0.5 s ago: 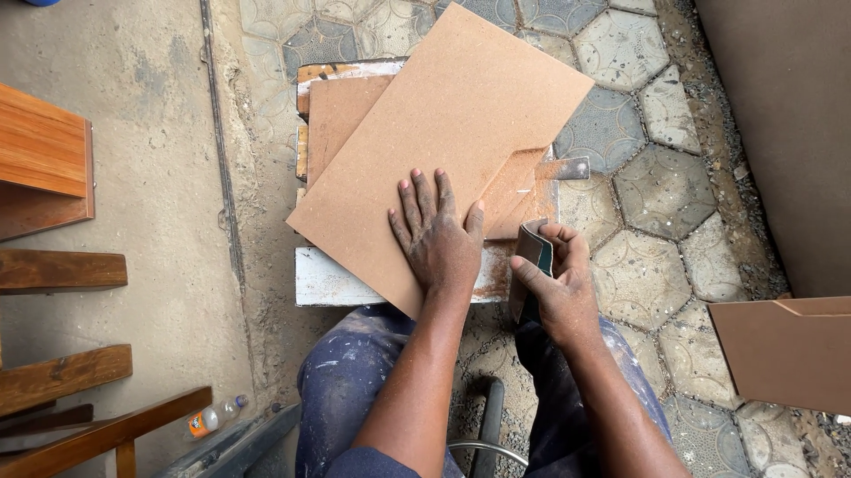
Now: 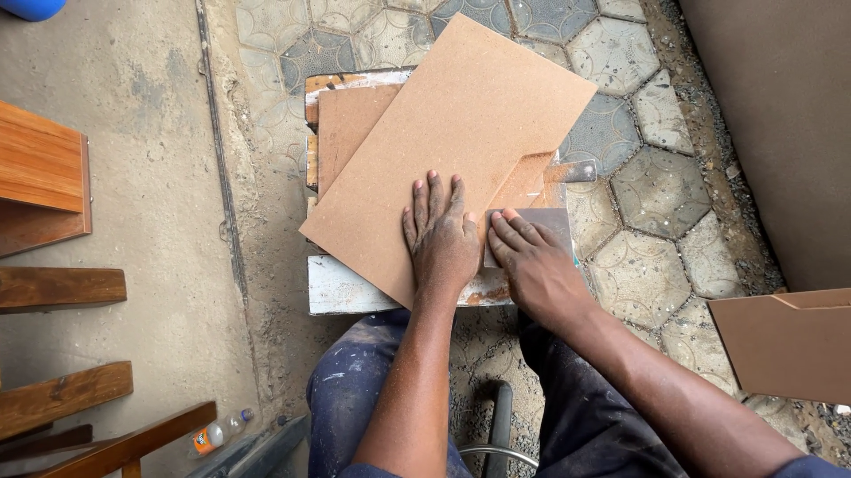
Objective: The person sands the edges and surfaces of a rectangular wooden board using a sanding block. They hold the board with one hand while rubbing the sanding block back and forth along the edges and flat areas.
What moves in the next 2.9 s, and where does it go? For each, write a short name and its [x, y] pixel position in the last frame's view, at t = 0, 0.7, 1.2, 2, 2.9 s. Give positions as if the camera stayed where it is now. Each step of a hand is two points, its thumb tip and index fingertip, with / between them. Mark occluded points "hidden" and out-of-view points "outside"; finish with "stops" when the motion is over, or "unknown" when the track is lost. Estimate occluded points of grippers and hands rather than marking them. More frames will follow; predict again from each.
dark grey sanding block: [529, 236] [534, 230] [539, 220] [554, 193] [543, 202]
right hand: [514, 263]/[484, 229] [515, 257]/[490, 236] [521, 237]/[494, 229] [528, 215]/[517, 215] [521, 240]/[515, 242]

